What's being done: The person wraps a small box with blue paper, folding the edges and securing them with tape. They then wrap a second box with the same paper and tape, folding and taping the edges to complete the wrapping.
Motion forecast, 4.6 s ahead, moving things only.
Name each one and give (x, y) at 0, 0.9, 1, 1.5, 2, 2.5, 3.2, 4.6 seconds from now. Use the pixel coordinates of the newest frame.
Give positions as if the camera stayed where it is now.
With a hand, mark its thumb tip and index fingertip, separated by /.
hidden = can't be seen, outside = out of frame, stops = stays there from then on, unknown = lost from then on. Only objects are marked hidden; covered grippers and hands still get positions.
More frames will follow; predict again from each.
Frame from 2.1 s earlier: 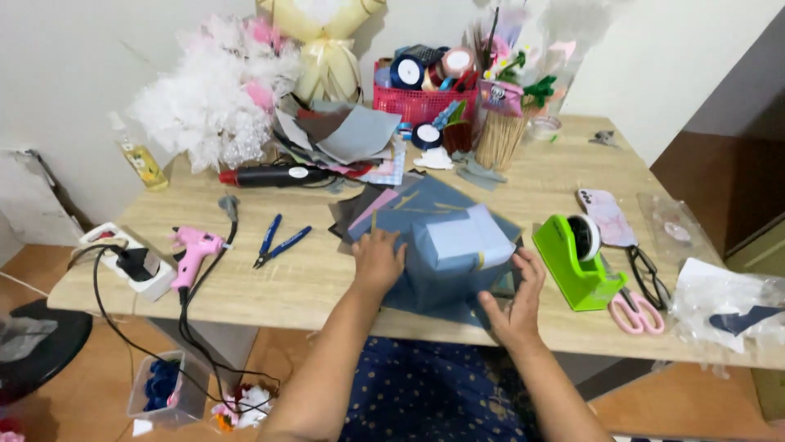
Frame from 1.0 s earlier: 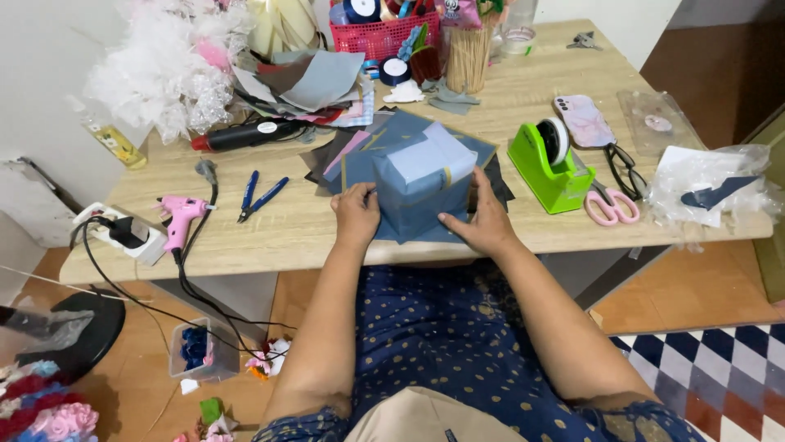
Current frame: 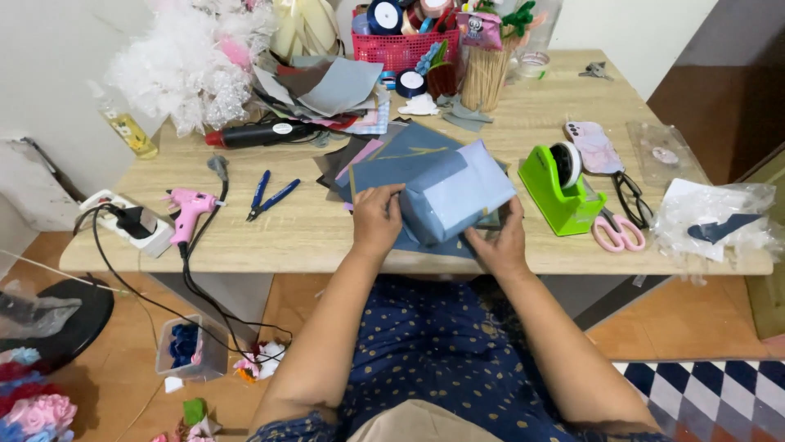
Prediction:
box wrapped in blue and lilac paper: (455, 194) (448, 220) (445, 225) (444, 221) (440, 214) (442, 218) (449, 218) (450, 220)
left hand: (393, 197)/(403, 189) (404, 192)/(416, 189) (407, 193)/(418, 190) (417, 205)/(423, 196) (453, 269)/(433, 194) (456, 267)/(430, 201) (459, 256)/(429, 202) (458, 260)/(429, 208)
right hand: (463, 227)/(507, 190) (481, 227)/(496, 193) (440, 259)/(465, 194) (440, 264)/(455, 170) (450, 261)/(459, 176) (448, 259)/(453, 197) (705, 223)/(730, 174) (598, 203)/(597, 207)

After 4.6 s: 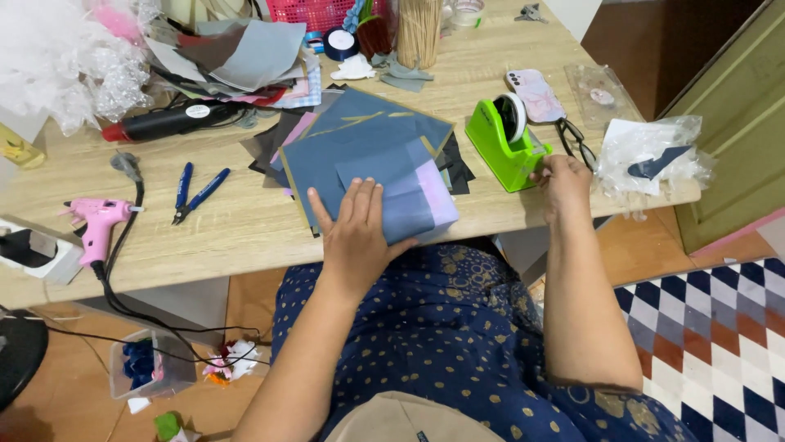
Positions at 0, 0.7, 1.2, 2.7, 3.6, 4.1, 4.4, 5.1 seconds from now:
box wrapped in blue and lilac paper: (402, 196) (400, 197) (401, 201) (400, 201) (368, 196) (317, 177) (346, 140) (383, 182)
blue paper sheet with small tear: hidden hidden hidden (379, 128) (415, 104) (400, 170) (417, 197) (418, 131)
left hand: (417, 238)/(378, 187) (421, 239)/(381, 190) (419, 240)/(382, 194) (419, 241)/(381, 192) (386, 242)/(339, 203) (314, 226)/(280, 204) (356, 212)/(293, 169) (401, 212)/(367, 179)
right hand: (548, 156)/(548, 160) (546, 160)/(549, 163) (537, 166)/(540, 169) (438, 169)/(442, 163) (424, 168)/(426, 146) (408, 184)/(412, 173) (404, 193)/(414, 169) (433, 167)/(429, 153)

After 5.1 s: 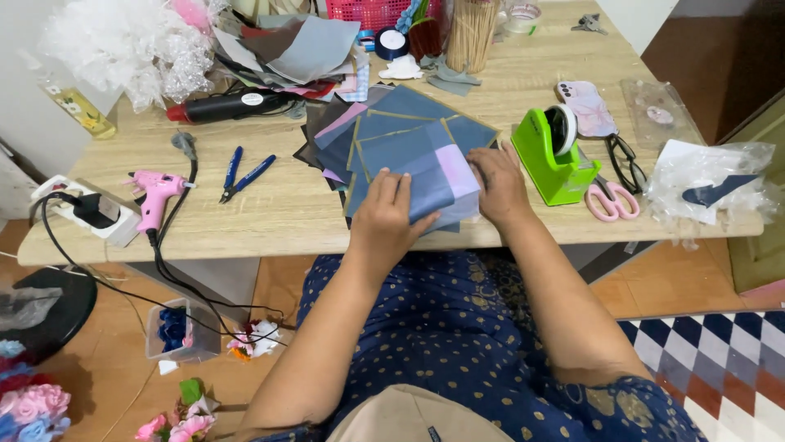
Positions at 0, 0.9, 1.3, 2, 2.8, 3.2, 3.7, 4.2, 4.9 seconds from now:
left hand: (436, 213)/(407, 177) (414, 242)/(385, 172) (408, 220)/(392, 178) (386, 187)/(387, 182) (386, 183)/(386, 179) (388, 182)/(384, 175) (385, 184)/(380, 184) (383, 184)/(380, 184) (387, 202)/(388, 176)
right hand: (471, 172)/(469, 158) (434, 224)/(432, 168) (492, 183)/(508, 142) (585, 165)/(584, 168) (590, 181)/(598, 188) (574, 163)/(573, 167) (397, 168)/(402, 164) (397, 177)/(403, 168) (454, 112)/(463, 94)

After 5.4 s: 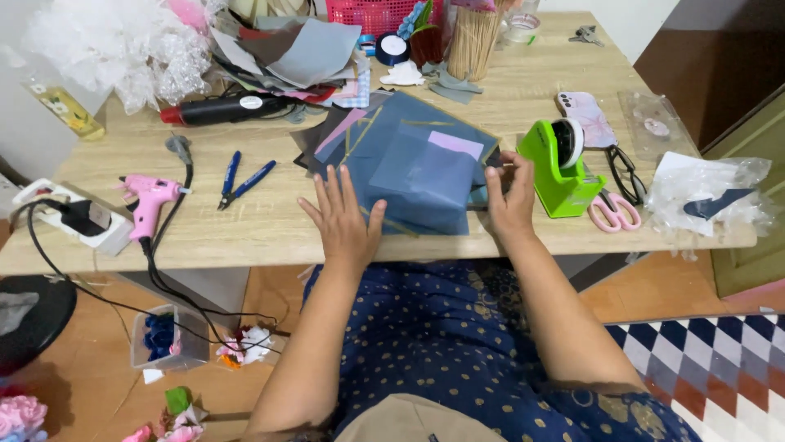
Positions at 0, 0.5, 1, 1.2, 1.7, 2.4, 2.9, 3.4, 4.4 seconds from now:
green tape dispenser: (558, 169) (557, 163) (535, 105) (547, 115) (541, 105) stops
left hand: (385, 202)/(345, 169) (402, 208)/(353, 166) (378, 166)/(351, 136) (363, 139)/(346, 116) (368, 119)/(356, 97) (369, 101)/(357, 88) (368, 104)/(351, 69) (338, 150)/(313, 129) (383, 104)/(381, 83)
right hand: (493, 168)/(507, 154) (546, 193)/(626, 160) (531, 120)/(574, 85) (482, 103)/(515, 65) (466, 115)/(480, 73) (453, 118)/(449, 92) (454, 125)/(449, 110) (471, 118)/(465, 110) (482, 99)/(479, 88)

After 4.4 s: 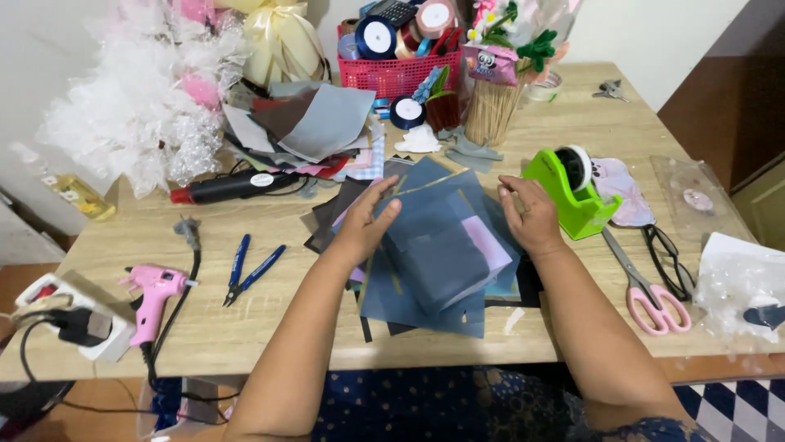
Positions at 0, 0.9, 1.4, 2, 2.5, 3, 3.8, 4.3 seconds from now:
box wrapped in blue and lilac paper: (446, 252) (446, 250) (443, 253) (448, 254) (453, 256) (461, 257) (464, 254) (456, 250)
left hand: (397, 206)/(395, 179) (415, 219)/(416, 191) (413, 221)/(416, 194) (417, 220)/(420, 195) (413, 220)/(417, 197) (407, 218)/(416, 200) stops
right hand: (503, 189)/(500, 178) (605, 194)/(605, 198) (611, 191)/(612, 200) (621, 209)/(635, 215) (468, 222)/(466, 218) (453, 231)/(451, 216) (459, 215)/(473, 168) (484, 203)/(485, 173)

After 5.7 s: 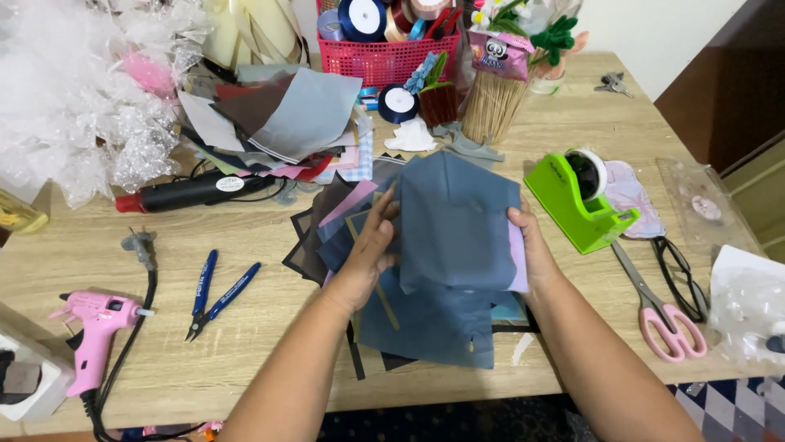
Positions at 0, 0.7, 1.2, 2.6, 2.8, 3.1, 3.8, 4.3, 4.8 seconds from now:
box wrapped in blue and lilac paper: (459, 225) (550, 160) (499, 179) (516, 168) (523, 164) (520, 168) (430, 198) (453, 226) (452, 225)
blue paper sheet with gold border: (384, 264) (439, 251) (422, 254) (406, 234) (383, 223) (403, 244) (353, 238) stops
left hand: (389, 217)/(393, 191) (421, 247)/(404, 208) (402, 257)/(356, 206) (348, 219)/(315, 188) (326, 212)/(287, 180) (338, 229)/(317, 187) (428, 249)/(359, 186) (432, 270)/(361, 182) (430, 278)/(343, 191)
right hand: (509, 207)/(508, 185) (571, 194)/(600, 167) (493, 225)/(596, 182) (531, 196)/(604, 185) (534, 193)/(610, 187) (538, 194)/(607, 184) (507, 246)/(520, 180) (459, 274)/(506, 179) (465, 282)/(520, 186)

